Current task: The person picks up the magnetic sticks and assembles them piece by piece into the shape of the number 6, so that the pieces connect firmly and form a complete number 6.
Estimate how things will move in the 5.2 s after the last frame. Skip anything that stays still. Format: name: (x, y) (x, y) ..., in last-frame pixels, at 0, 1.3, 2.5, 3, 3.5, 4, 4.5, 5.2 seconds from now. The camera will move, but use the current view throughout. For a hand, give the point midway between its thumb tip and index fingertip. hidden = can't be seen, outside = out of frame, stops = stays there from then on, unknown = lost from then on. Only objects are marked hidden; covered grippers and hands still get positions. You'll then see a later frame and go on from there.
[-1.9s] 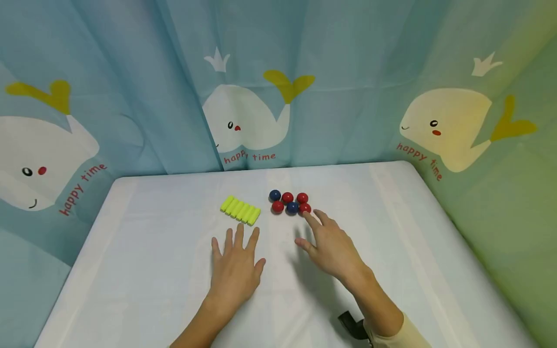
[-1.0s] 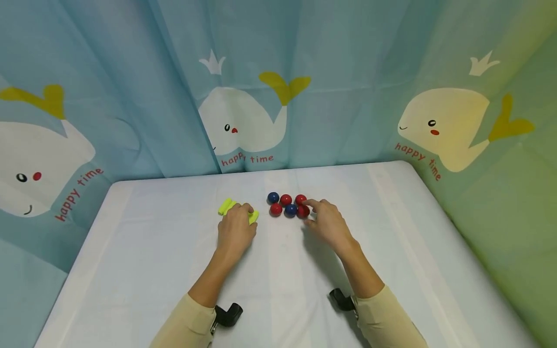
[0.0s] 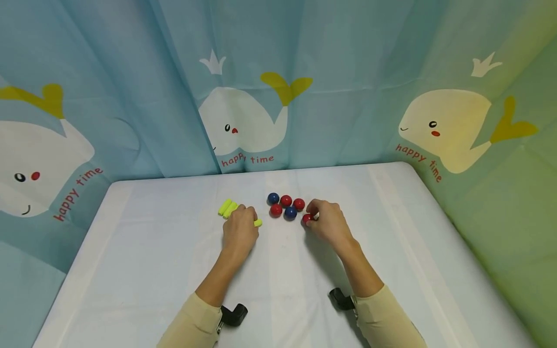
red magnetic ball: (307, 219) (300, 231) stops
red magnetic ball: (275, 211) (275, 211) (275, 211) (275, 211) (275, 211) (275, 212) (272, 216) (263, 226)
lime green magnetic stick: (257, 223) (278, 234) stops
left hand: (265, 224) (290, 234) (294, 234) (290, 223) (286, 212) (290, 214) (286, 215) (278, 224)
right hand: (318, 218) (310, 233) stops

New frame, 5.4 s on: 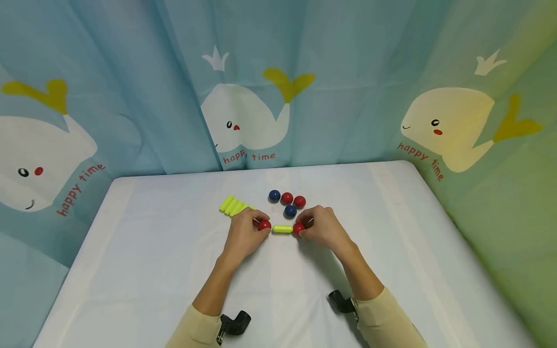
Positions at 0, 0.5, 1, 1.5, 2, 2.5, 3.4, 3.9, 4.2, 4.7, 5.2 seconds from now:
lime green magnetic stick: (248, 214) (248, 214) (248, 214) (248, 214) (248, 214) (249, 212) (252, 214) (249, 218) (249, 222) (255, 230) (257, 233)
left hand: (280, 223) (281, 226) (281, 226) (272, 226) (261, 213) (260, 212) (261, 215) (259, 219) (260, 221) (268, 229) (270, 233)

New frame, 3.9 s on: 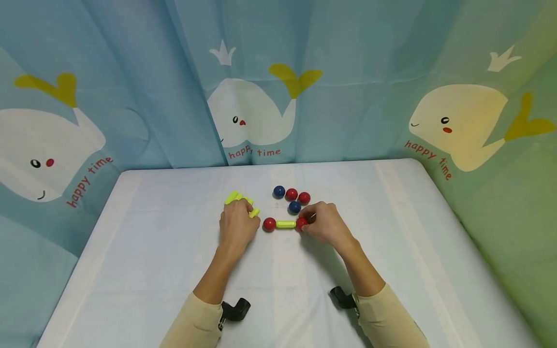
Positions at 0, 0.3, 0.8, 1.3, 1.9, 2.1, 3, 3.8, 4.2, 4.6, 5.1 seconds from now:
lime green magnetic stick: (253, 214) (254, 217) (259, 225) (261, 229) (265, 233) (268, 237) stops
left hand: (263, 214) (264, 217) (272, 224) (274, 229) (279, 233) (280, 235) (282, 236) (281, 235) (281, 235) (281, 234) (278, 230)

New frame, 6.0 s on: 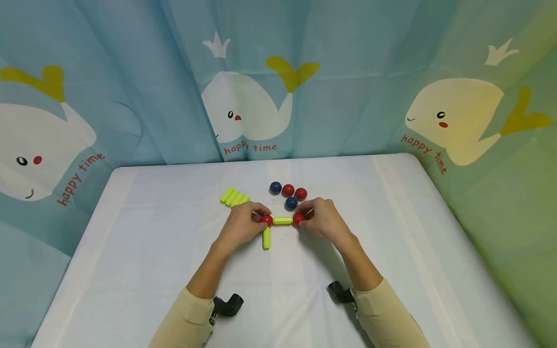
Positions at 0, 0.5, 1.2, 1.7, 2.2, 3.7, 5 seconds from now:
blue magnetic ball: (291, 203) (291, 203) (289, 206) (288, 206) (277, 237) (265, 254) (267, 252)
right hand: (308, 220) (307, 207) (298, 206) (297, 206) (288, 239) (283, 246) (308, 217)

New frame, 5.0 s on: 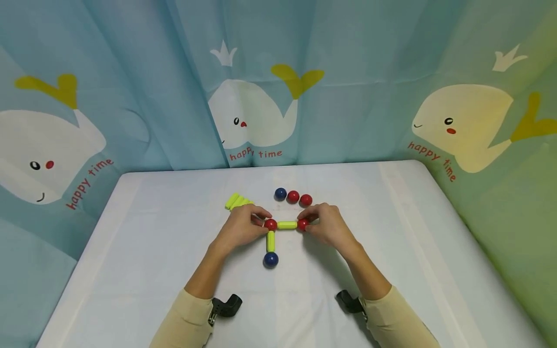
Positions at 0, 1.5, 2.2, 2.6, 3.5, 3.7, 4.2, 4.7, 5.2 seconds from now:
lime green magnetic stick: (249, 203) (250, 209) (249, 217) (251, 231) (260, 271) (263, 276) (270, 285) (272, 280) (271, 278)
left hand: (280, 224) (262, 208) (260, 217) (263, 230) (275, 268) (278, 272) (284, 282) (285, 279) (282, 277)

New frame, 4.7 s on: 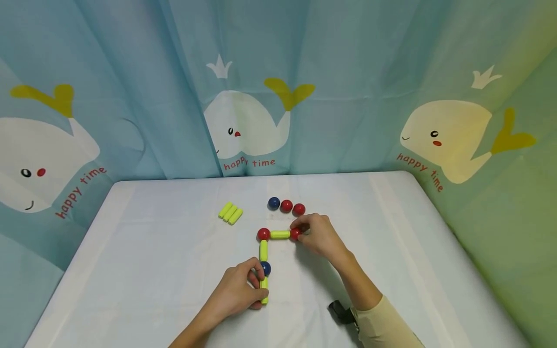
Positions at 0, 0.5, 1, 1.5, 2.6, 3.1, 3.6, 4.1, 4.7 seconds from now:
lime green magnetic stick: (265, 290) (263, 288) (259, 282) stops
left hand: (277, 288) (275, 287) (270, 280) (266, 269) (271, 226) stops
right hand: (305, 233) (304, 233) (301, 228) (300, 225) (299, 225) (307, 214) (311, 208) (311, 213) (313, 215)

